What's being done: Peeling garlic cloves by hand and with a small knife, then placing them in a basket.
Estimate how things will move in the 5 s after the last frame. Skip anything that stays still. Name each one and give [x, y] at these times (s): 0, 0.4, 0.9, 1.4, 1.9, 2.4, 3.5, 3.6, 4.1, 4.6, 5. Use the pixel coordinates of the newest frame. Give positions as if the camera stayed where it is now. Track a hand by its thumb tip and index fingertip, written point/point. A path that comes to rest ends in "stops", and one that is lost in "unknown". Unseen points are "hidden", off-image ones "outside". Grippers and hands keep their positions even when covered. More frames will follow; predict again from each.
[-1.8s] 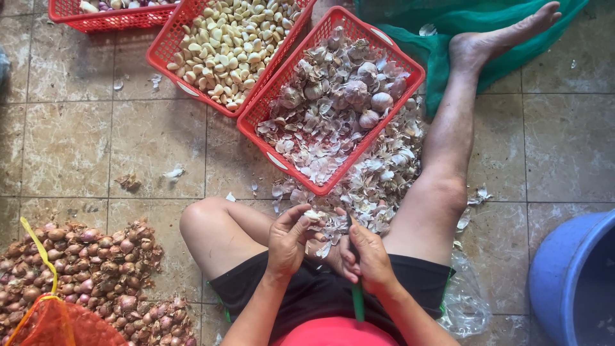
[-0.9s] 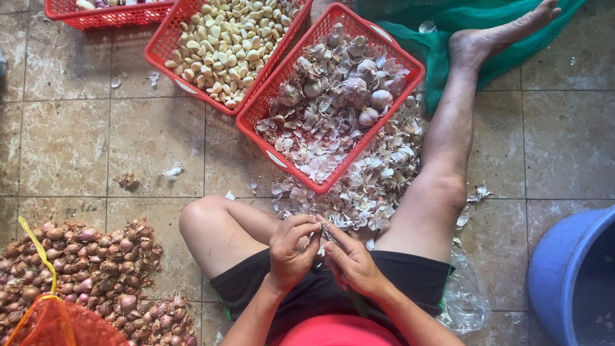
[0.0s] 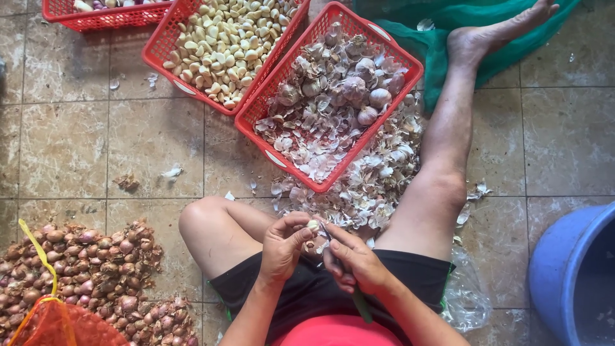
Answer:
garlic clove: [313, 225] [315, 226] [316, 226] [317, 227] [319, 225] [300, 219] [313, 225] [314, 224] [316, 225] [321, 221] [309, 214]
left hand: [311, 232]/[307, 222] [314, 234]/[310, 225] [316, 234]/[312, 226] [318, 235]/[315, 228] [323, 229]/[320, 216] [302, 220]/[302, 207] [310, 221]/[307, 217] [310, 221]/[307, 218] [316, 230]/[310, 226] [321, 228]/[321, 220] [307, 216]/[310, 210]
right hand: [329, 244]/[316, 217] [326, 244]/[312, 220] [328, 242]/[311, 223] [330, 237]/[311, 226] [328, 234]/[317, 218] [332, 231]/[315, 231] [327, 248]/[324, 219] [326, 249]/[325, 220] [327, 244]/[319, 218] [331, 237]/[321, 217] [338, 230]/[327, 211]

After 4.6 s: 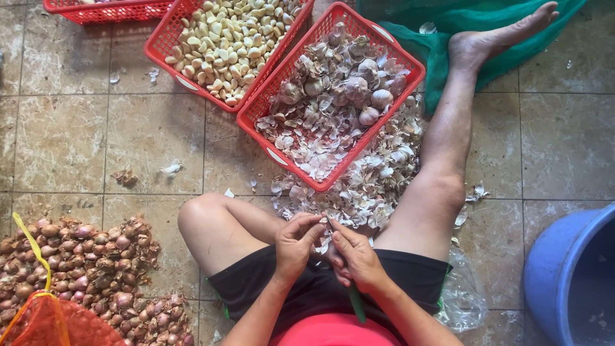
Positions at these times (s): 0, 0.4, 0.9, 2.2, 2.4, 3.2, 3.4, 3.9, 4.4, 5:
small green-handled knife: [346, 273] [349, 265] [355, 265] [353, 275] [353, 276] [348, 255] [350, 253] [357, 253] [355, 256] [346, 271]
garlic clove: [323, 220] [311, 213] [231, 99] hidden hidden hidden hidden hidden hidden hidden
garlic clove: hidden hidden hidden [325, 228] [325, 229] [326, 239] [327, 240] [338, 240] [327, 233] [320, 227]
left hand: [323, 226]/[323, 218] [308, 214]/[311, 209] [228, 102]/[235, 102] [329, 232]/[323, 225] [329, 232]/[326, 225] [328, 242]/[324, 239] [332, 241]/[325, 242] [324, 235]/[325, 226] [327, 234]/[332, 225] [320, 230]/[315, 223]
right hand: [333, 236]/[323, 216] [340, 229]/[329, 209] [345, 228]/[343, 213] [338, 244]/[325, 217] [336, 246]/[325, 217] [330, 239]/[335, 239] [331, 237]/[335, 236] [347, 239]/[344, 234] [349, 231]/[336, 212] [335, 244]/[324, 218]

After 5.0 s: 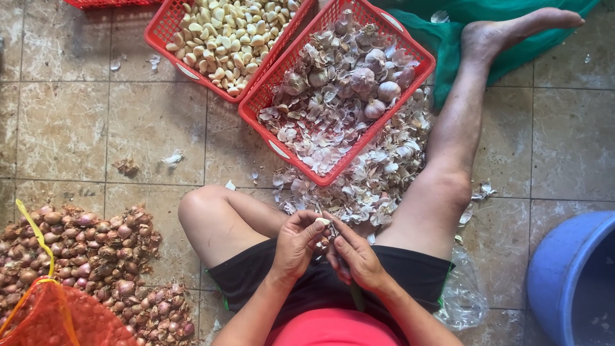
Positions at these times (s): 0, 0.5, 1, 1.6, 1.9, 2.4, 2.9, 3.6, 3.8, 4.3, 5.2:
small green-handled knife: [347, 267] [351, 264] [344, 268] [342, 268] [342, 268] [347, 259] [369, 255] [365, 260] [362, 265] [363, 273] [362, 278]
garlic clove: hidden hidden hidden hidden hidden hidden hidden [325, 209] [325, 212] [330, 223] [337, 226]
left hand: [322, 224]/[317, 217] [319, 223]/[316, 217] [326, 226]/[319, 220] [324, 227]/[317, 222] [326, 227]/[317, 225] [315, 218]/[309, 215] [254, 119]/[251, 112] [324, 213]/[330, 207] [325, 223]/[331, 212] [331, 228]/[328, 225] [334, 230]/[336, 223]
right hand: [336, 239]/[327, 212] [345, 225]/[333, 206] [334, 237]/[327, 214] [332, 236]/[325, 210] [332, 234]/[324, 209] [342, 221]/[333, 202] [372, 219]/[367, 204] [364, 224]/[355, 208] [353, 232]/[341, 211] [353, 239]/[347, 213] [349, 246]/[335, 220]

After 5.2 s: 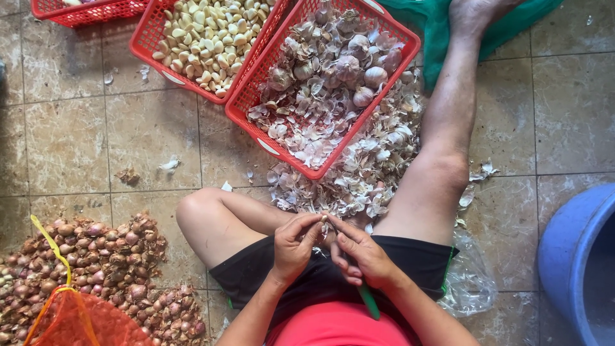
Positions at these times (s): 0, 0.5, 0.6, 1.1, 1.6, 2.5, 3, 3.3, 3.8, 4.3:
small green-handled knife: [354, 269] [349, 267] [349, 267] [351, 266] [349, 263] [348, 262] [346, 263] [345, 262] [345, 262] [343, 256]
garlic clove: [324, 219] [323, 215] [319, 217] [314, 216] [321, 219] [320, 217] [320, 216] [318, 217] [316, 218] [309, 219]
left hand: [321, 224]/[323, 216] [324, 222]/[322, 211] [323, 219]/[320, 212] [315, 216]/[313, 209] [322, 220]/[320, 216] [321, 222]/[315, 219] [321, 222]/[315, 216] [319, 222]/[313, 217] [314, 219]/[312, 213] [311, 219]/[307, 211]
right hand: [339, 239]/[325, 214] [337, 231]/[323, 209] [336, 232]/[323, 209] [332, 236]/[329, 205] [329, 236]/[323, 206] [331, 234]/[323, 208] [328, 238]/[320, 209] [333, 230]/[320, 209] [327, 240]/[318, 210] [326, 240]/[316, 211]

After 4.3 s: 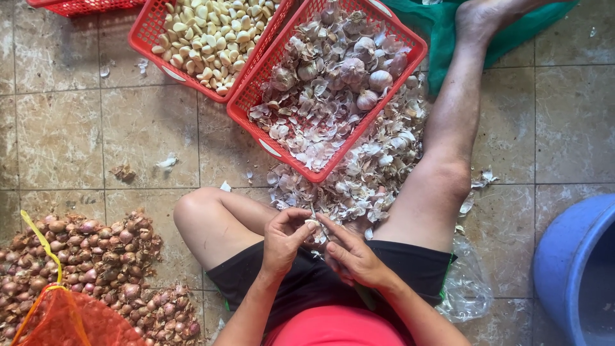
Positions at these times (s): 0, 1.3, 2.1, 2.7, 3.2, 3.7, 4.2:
small green-handled knife: [346, 261] [360, 237] [349, 265] [361, 265] [352, 264] [361, 261] [347, 267]
garlic clove: hidden [299, 111] [324, 216] [325, 213] [322, 222] [316, 210] [317, 229]
left hand: [314, 223]/[310, 215] [300, 120]/[301, 112] [327, 222]/[320, 214] [326, 222]/[327, 205] [328, 228]/[323, 216] [312, 217]/[314, 199] [316, 230]/[312, 226]
right hand: [329, 246]/[319, 215] [351, 206]/[345, 187] [333, 230]/[321, 201] [347, 236]/[340, 202] [336, 239]/[327, 209] [346, 227]/[344, 197] [328, 247]/[316, 213]

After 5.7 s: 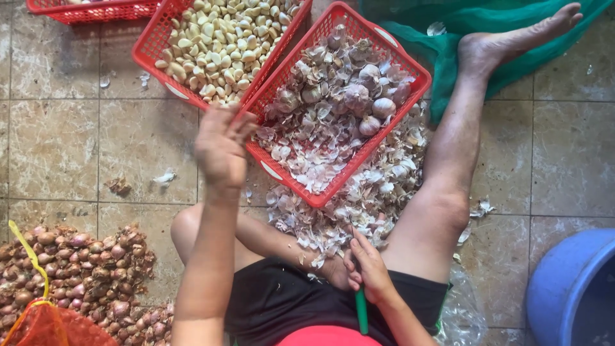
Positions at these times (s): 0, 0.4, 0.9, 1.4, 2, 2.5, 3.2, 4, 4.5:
small green-handled knife: [357, 281] [362, 275] [357, 279] [362, 277] [357, 275] [360, 275] [342, 290] [334, 303] [345, 304]
garlic clove: hidden hidden hidden hidden hidden [309, 137] [321, 241] [313, 240] [301, 238]
left hand: [219, 118]/[224, 99] [305, 120]/[314, 115] [285, 151]/[296, 154] [315, 134]/[313, 136] [301, 125]/[295, 136] [308, 146]/[309, 140] [321, 246]/[319, 238] [312, 247]/[311, 233] [303, 247]/[295, 224]
right hand: [352, 243]/[351, 226] [356, 239]/[354, 225] [349, 239]/[344, 224] [355, 238]/[349, 225] [350, 237]/[345, 222] [357, 237]/[348, 219] [330, 257]/[319, 225] [326, 267]/[319, 236] [337, 271]/[330, 236]

